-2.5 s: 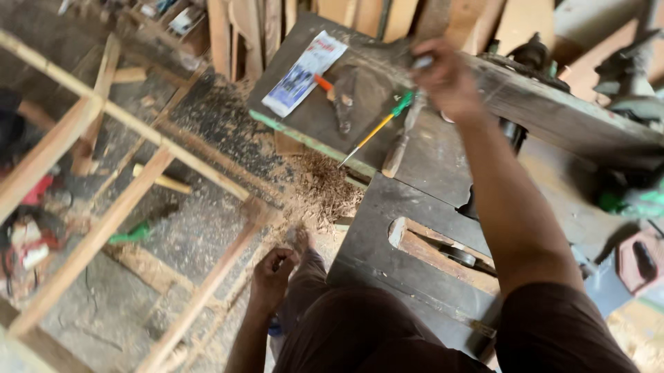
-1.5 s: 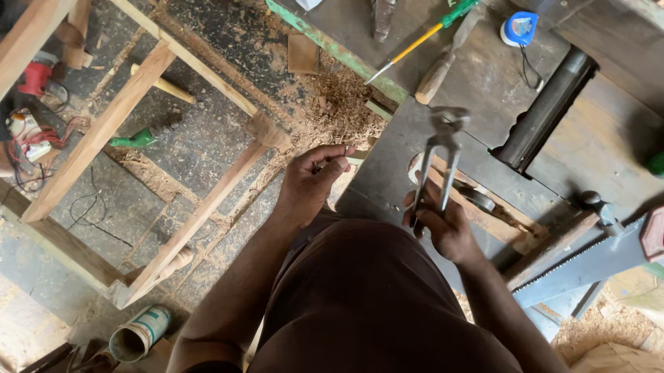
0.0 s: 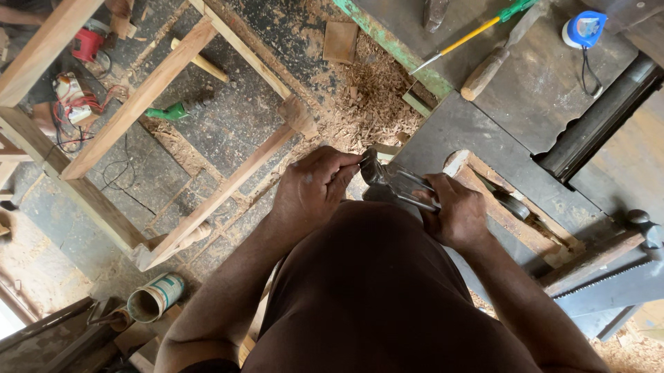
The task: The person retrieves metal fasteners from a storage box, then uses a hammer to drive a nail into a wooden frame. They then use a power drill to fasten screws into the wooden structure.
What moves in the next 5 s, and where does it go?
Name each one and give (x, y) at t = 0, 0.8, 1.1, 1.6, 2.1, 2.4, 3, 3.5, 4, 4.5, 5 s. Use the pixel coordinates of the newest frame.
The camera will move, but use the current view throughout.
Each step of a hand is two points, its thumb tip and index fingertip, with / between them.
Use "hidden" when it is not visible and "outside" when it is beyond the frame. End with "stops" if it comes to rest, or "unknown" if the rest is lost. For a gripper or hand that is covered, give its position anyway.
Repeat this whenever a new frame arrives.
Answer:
metal pincers: (392, 180) (373, 176) (381, 179) (381, 185) (368, 174) (384, 155) (319, 158) (325, 159) (326, 161) (326, 167) (349, 151)
handful of nails: (359, 162) (354, 164) (356, 164) (355, 175) (345, 170) (314, 184) (324, 156) (332, 156) (328, 155) (329, 179) hidden
left hand: (356, 168)/(356, 159) (351, 173)/(354, 162) (351, 175)/(356, 166) (352, 182)/(349, 191) (338, 171)/(343, 181) (312, 176)/(322, 187) (322, 167)/(324, 150) (329, 168)/(333, 150) (325, 168)/(329, 152) (323, 190)/(316, 204) (311, 206)/(300, 221)
right hand: (417, 191)/(426, 179) (426, 202)/(423, 166) (436, 202)/(428, 177) (435, 183)/(430, 178) (412, 199)/(402, 187) (425, 200)/(418, 196) (407, 203)/(397, 154) (398, 196)/(394, 159) (411, 188)/(401, 160) (400, 183)/(411, 179) (424, 173)/(438, 172)

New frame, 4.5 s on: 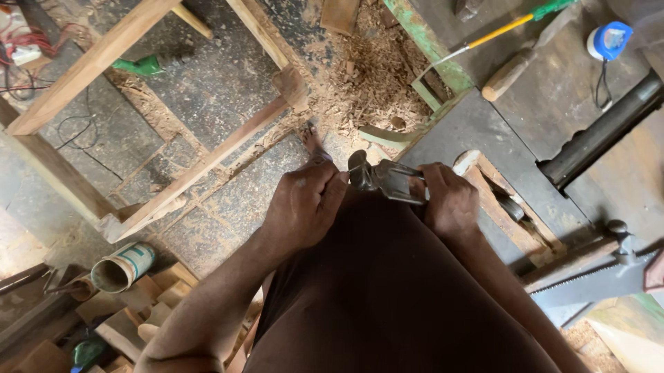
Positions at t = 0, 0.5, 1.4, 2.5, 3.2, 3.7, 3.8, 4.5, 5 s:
metal pincers: (388, 178) (398, 157) outside outside stops
handful of nails: (350, 172) hidden hidden hidden hidden hidden outside stops
left hand: (341, 182)/(331, 195) (331, 200)/(316, 214) (422, 27)/(427, 28) (452, 7)/(440, 8) (439, 19)/(442, 18) (464, 15)/(462, 14) outside outside outside
right hand: (412, 177)/(420, 172) (431, 166)/(444, 166) (524, 11)/outside (417, 136)/(431, 119) (458, 47)/(479, 56) (473, 60)/(505, 61) (468, 81)/(500, 80) (441, 184)/(443, 184) (438, 182)/(437, 182)

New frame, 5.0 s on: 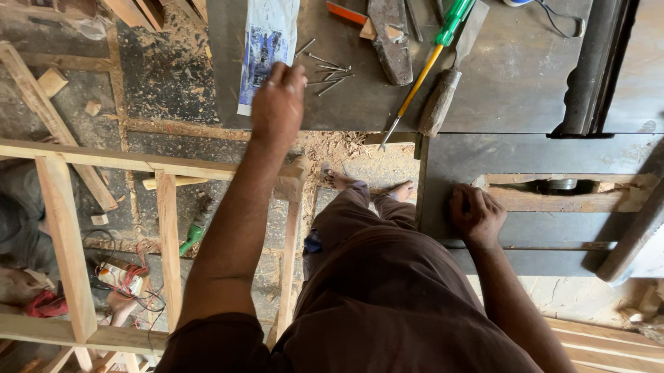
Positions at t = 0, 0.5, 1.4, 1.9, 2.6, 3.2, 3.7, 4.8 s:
wooden-handled ball-peen hammer: (639, 228) (639, 228) (639, 228) (639, 228) hidden hidden (652, 151) outside
hand saw with red handle: (651, 257) (651, 257) (651, 257) (651, 257) (651, 257) (651, 257) (651, 257) outside
single steel nail: hidden hidden hidden (347, 109) (386, 172) (413, 217) (423, 239) hidden
left hand: (300, 74)/(293, 72) (329, 66)/(322, 64) (334, 53)/(324, 43) (346, 124)/(344, 85) (411, 195)/(413, 185) (411, 237)/(410, 219) (420, 254)/(419, 247) outside
right hand: (460, 188)/(459, 189) (462, 187)/(459, 187) (450, 187)/(454, 189) (432, 192)/(440, 182) (433, 180)/(424, 169) (497, 123)/(511, 96) (604, 145)/(658, 121) (653, 321)/(657, 313)

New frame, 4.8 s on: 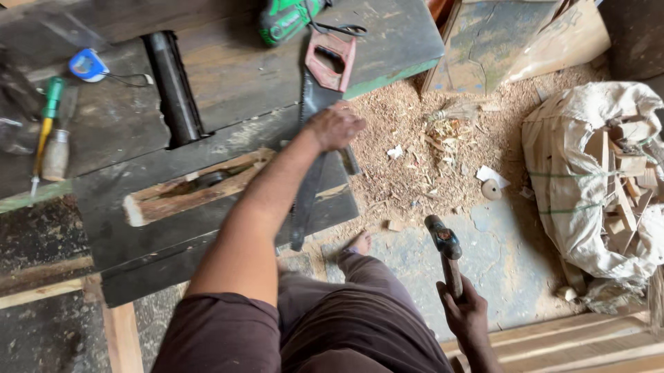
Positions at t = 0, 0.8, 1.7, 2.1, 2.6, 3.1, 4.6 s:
wooden-handled ball-peen hammer: (450, 264) (447, 196) (394, 65) (382, 49) (387, 56) (388, 62) (386, 63)
hand saw with red handle: (316, 119) (267, 73) stops
left hand: (355, 125)/(356, 124) (352, 122)/(353, 122) (351, 103)/(354, 109) (350, 106)/(350, 113) (352, 106)/(355, 113) (356, 105)/(361, 109) (358, 103)/(360, 110)
right hand: (441, 285)/(449, 276) (441, 222)/(446, 215) (419, 119)/(418, 79) (413, 104)/(408, 73) (423, 105)/(415, 75) (426, 104)/(416, 71) (431, 102)/(419, 72)

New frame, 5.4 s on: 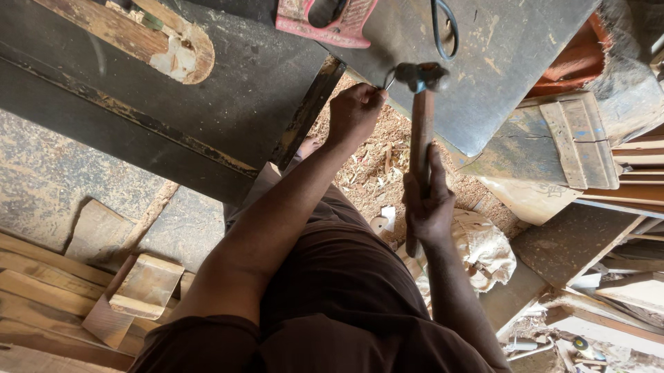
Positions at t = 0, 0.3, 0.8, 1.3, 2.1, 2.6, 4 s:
wooden-handled ball-peen hammer: (421, 135) (415, 134) (424, 129) (431, 135) (422, 128) (435, 133) (430, 138)

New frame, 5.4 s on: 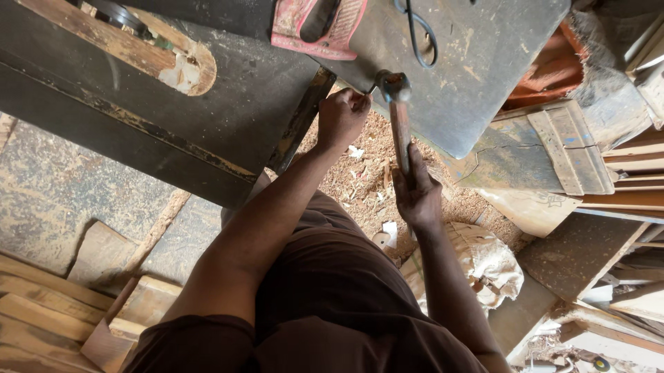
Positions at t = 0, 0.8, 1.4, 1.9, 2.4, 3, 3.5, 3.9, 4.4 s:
wooden-handled ball-peen hammer: (402, 135) (355, 131) (149, 90) outside outside hidden hidden hidden hidden
single steel nail: (371, 89) (239, 103) outside hidden hidden hidden hidden hidden hidden
left hand: (370, 96)/(363, 106) (221, 115)/(220, 112) outside outside outside outside (15, 245)/(20, 247) (35, 252)/(44, 250) (16, 290)/(25, 287)
right hand: (398, 171)/(413, 152) (352, 170)/(367, 135) (160, 130)/(157, 94) (50, 5)/outside (155, 5)/outside outside outside outside outside

